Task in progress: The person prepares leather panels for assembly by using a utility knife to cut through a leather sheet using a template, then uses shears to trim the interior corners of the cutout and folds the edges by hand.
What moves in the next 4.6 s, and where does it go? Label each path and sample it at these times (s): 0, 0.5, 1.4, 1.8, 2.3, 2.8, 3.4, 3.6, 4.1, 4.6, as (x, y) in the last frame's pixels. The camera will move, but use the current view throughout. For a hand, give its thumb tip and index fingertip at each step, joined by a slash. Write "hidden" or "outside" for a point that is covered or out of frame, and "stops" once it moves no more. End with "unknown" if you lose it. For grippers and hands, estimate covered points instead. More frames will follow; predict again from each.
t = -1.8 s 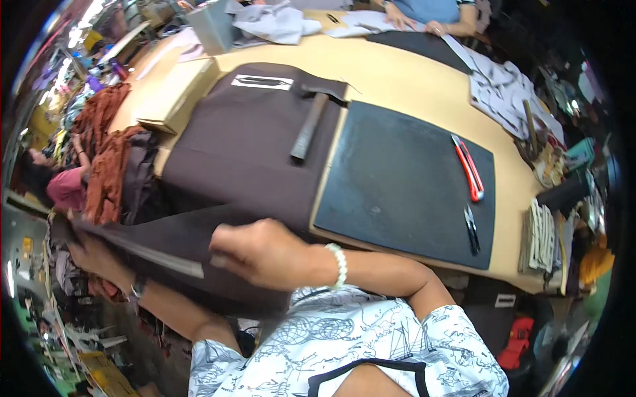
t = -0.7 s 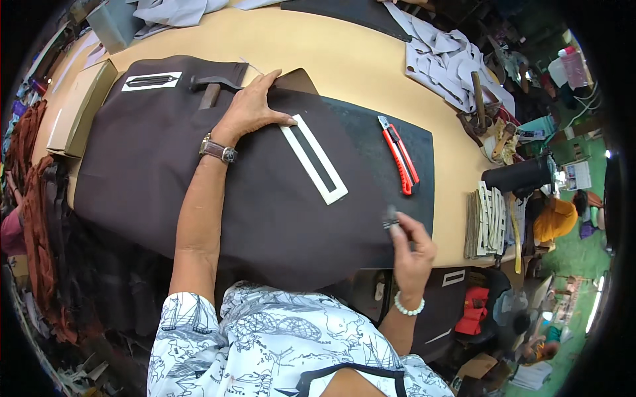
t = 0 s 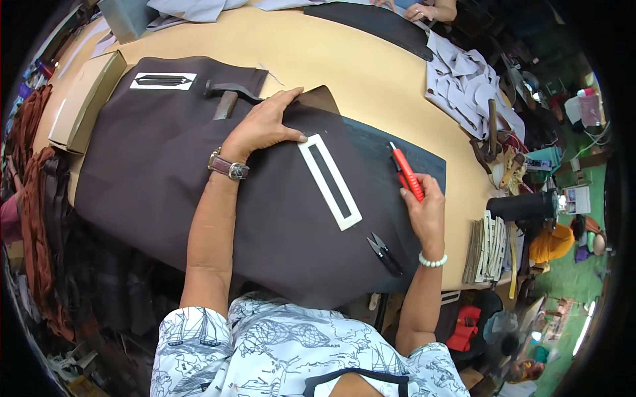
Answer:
dark brown leather panel with rectangular template: (310, 208) (310, 208) (310, 208) (310, 208) (310, 208) (310, 208) (279, 217) (282, 216) (280, 226) (292, 243)
red utility knife: (407, 173) (341, 180) (332, 157) (337, 162) (354, 196) (369, 227) (423, 184) stops
small black thread snips: (385, 255) (385, 255) (385, 255) (385, 255) (385, 255) (385, 255) (385, 255) (376, 255) (384, 241) (351, 225)
left hand: (303, 138)/(300, 88) (305, 139)/(302, 89) (307, 143)/(304, 90) (308, 143)/(304, 93) (306, 141)/(301, 90) (303, 139)/(296, 90) (235, 149)/(221, 139) (243, 135)/(247, 137) (255, 177)/(263, 176) (284, 190)/(285, 184)
right hand: (403, 191)/(412, 179) (350, 198)/(350, 169) (350, 169)/(341, 149) (355, 177)/(343, 157) (367, 217)/(356, 190) (384, 246)/(379, 220) (417, 205)/(429, 195) (385, 254)/(394, 241) (391, 247)/(395, 233) (358, 217)/(346, 206)

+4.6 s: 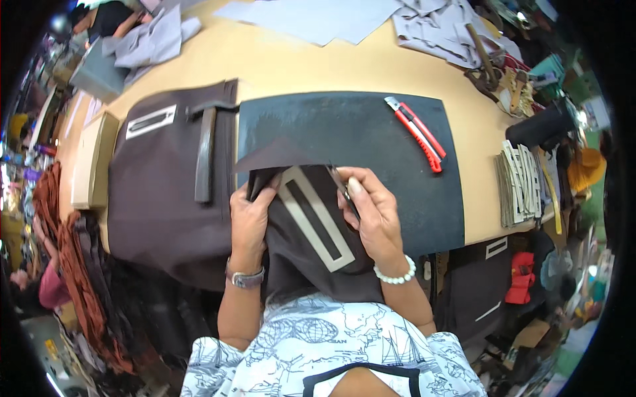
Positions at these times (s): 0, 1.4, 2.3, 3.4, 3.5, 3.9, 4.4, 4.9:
dark brown leather panel with rectangular template: (303, 228) (307, 242) (309, 242) (314, 241) (313, 239) (311, 237) stops
small black thread snips: (345, 194) (324, 223) (331, 236) (334, 230) stops
left hand: (276, 180)/(278, 174) (295, 201)/(295, 184) (301, 204)/(301, 195) (309, 207)/(306, 195) (307, 204)/(306, 192) (304, 204)/(303, 193) stops
right hand: (351, 184)/(337, 177) (326, 212)/(329, 211) (340, 231)/(339, 233) (345, 224)/(343, 226) (343, 223)/(343, 224) (341, 221)/(342, 224) stops

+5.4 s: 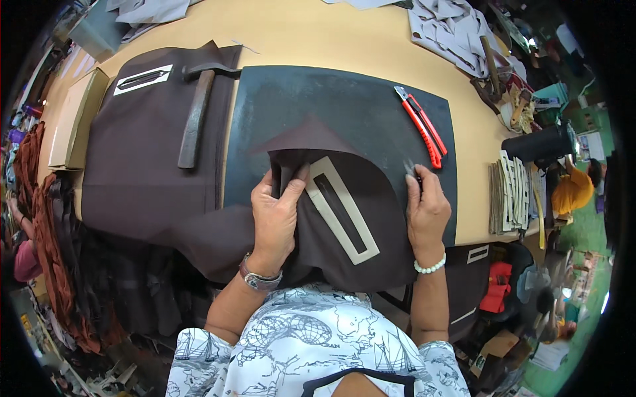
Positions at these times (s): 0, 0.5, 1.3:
dark brown leather panel with rectangular template: (318, 218) (304, 219) (300, 227)
left hand: (302, 177)/(302, 158) (302, 176)/(304, 160) (295, 175)/(307, 170)
right hand: (412, 178)/(419, 168) (334, 211)/(329, 194) (313, 179)/(318, 172)

